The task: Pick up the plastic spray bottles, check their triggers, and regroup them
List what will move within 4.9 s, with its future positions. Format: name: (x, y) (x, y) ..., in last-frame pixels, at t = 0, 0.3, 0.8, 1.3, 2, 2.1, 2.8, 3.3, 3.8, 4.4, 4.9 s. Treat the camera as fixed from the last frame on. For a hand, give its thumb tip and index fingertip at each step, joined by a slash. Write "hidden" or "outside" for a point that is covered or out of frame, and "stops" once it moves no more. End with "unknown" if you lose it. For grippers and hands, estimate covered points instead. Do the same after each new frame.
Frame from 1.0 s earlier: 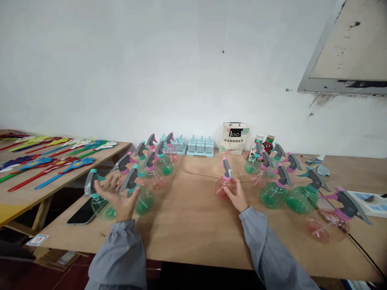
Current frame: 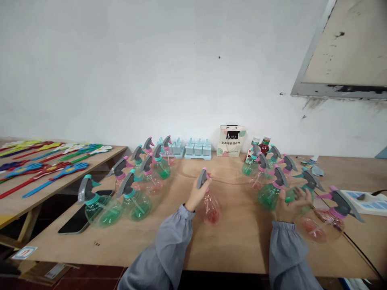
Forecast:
pink spray bottle: (210, 204) (202, 203) (200, 205) (202, 207) (203, 209) (203, 205) (188, 191) (188, 189) (183, 156) (186, 155) (186, 155)
green spray bottle with pink collar: (272, 193) (254, 191) (231, 187) (231, 187) (231, 187) (231, 188) (230, 188) (230, 187) (230, 188) (224, 191) (205, 197)
left hand: (212, 179)/(210, 173) (204, 178)/(207, 171) (202, 181)/(208, 176) (206, 183)/(210, 179) (205, 182)/(209, 178) (205, 181)/(208, 176) (193, 178)/(194, 169) (194, 193)/(183, 182) (187, 159)/(179, 151) (216, 181)/(209, 167) (209, 184)/(205, 171)
right hand: (277, 189)/(296, 186) (253, 189)/(264, 184) (232, 186)/(235, 180) (232, 187)/(234, 181) (232, 188)/(234, 181) (232, 187)/(234, 181) (232, 187)/(234, 181) (232, 187)/(234, 182) (232, 188)/(234, 183) (226, 192)/(226, 184) (259, 174)/(273, 168)

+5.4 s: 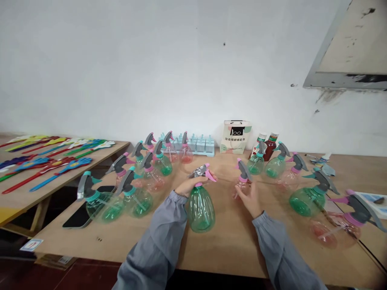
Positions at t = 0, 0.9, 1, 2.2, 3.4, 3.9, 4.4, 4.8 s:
green spray bottle with pink collar: (200, 205) (202, 208) (200, 211) (181, 175) (182, 162) stops
pink spray bottle: (242, 188) (239, 189) (238, 189) (238, 189) (239, 190) (228, 194) (208, 202) (205, 199)
left hand: (209, 178)/(213, 173) (207, 184)/(215, 177) (208, 187)/(216, 182) (188, 161)/(186, 163) (186, 161)/(177, 155) (229, 192)/(214, 169) (209, 182)/(207, 170) (204, 174)/(205, 169)
right hand: (237, 186)/(244, 181) (234, 188)/(240, 183) (234, 188)/(240, 183) (234, 188)/(240, 183) (233, 189)/(239, 183) (223, 198)/(226, 187) (254, 159)/(265, 155) (248, 163)/(256, 159)

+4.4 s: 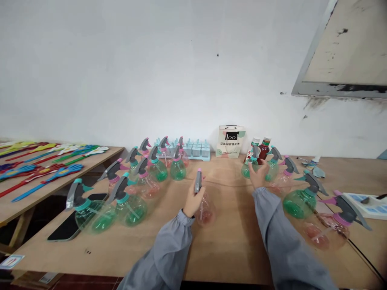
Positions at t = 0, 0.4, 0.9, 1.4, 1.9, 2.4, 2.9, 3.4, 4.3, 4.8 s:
pink spray bottle: (204, 206) (200, 204) (208, 199) (211, 206) (208, 208) (207, 209) (182, 189) (174, 184) (175, 180) (175, 180)
green spray bottle with teal collar: (250, 167) (246, 170) (236, 195) (237, 195) (236, 195) (237, 195) (236, 196) (236, 196) (232, 199) (213, 203)
left hand: (205, 186)/(203, 174) (199, 178)/(201, 174) (207, 180)/(213, 172) (209, 184)/(213, 181) (209, 185)/(213, 179) (209, 187)/(213, 182) (186, 168)/(187, 163) (178, 168)/(174, 166) (215, 191)/(201, 172) (217, 182)/(215, 175)
right hand: (249, 163)/(259, 159) (243, 166)/(250, 163) (234, 197)/(237, 190) (234, 198)/(237, 187) (234, 197)/(237, 187) (234, 197)/(237, 187) (234, 197)/(237, 187) (234, 196)/(237, 189) (228, 200)/(233, 188) unknown

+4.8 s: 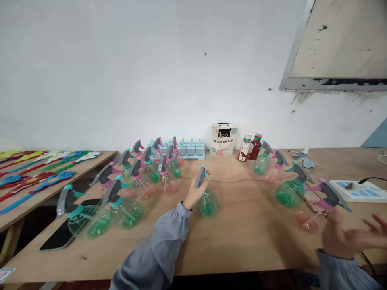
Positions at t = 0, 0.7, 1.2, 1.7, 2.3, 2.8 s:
green spray bottle with teal collar: (206, 199) (196, 206) (195, 206) (199, 200) (199, 198) (174, 206)
pink spray bottle: (315, 213) (239, 192) (232, 185) stops
left hand: (210, 179)/(208, 172) (201, 185)/(209, 177) (200, 185)/(205, 182) (197, 180)/(200, 176) (199, 179)/(201, 176) (180, 187)/(182, 181)

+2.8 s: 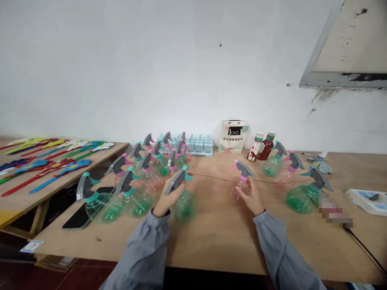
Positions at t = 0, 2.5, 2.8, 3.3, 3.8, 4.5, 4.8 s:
green spray bottle with teal collar: (183, 201) (167, 194) stops
pink spray bottle: (241, 186) (209, 206) (210, 207) (211, 207) (212, 204) (209, 193) (208, 191)
green spray bottle with teal collar: (305, 196) (248, 189) (250, 189) stops
left hand: (189, 184)/(191, 177) (213, 184)/(216, 181) (214, 184)/(221, 180) (215, 182)/(219, 179) (211, 181)/(211, 181) (220, 180)/(210, 163) (216, 196)/(203, 179)
right hand: (236, 187)/(242, 177) (245, 191)/(251, 181) (247, 192)/(255, 183) stops

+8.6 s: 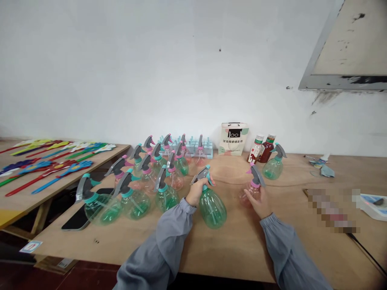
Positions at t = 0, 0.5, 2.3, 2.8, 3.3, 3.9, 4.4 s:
green spray bottle with teal collar: (211, 204) (200, 175) (197, 166) stops
pink spray bottle: (252, 192) (251, 192) (207, 204) (206, 204) stops
green spray bottle with teal collar: (274, 166) (274, 166) (273, 166) (255, 190) (249, 196) stops
left hand: (209, 182)/(211, 183) (204, 161)/(204, 164) (219, 183)/(220, 181) (213, 181)/(218, 176) (210, 184)/(213, 184) stops
right hand: (245, 189)/(250, 185) (244, 189)/(250, 186) (268, 159)/(281, 157) (249, 189)/(256, 180) (244, 197)/(250, 187) stops

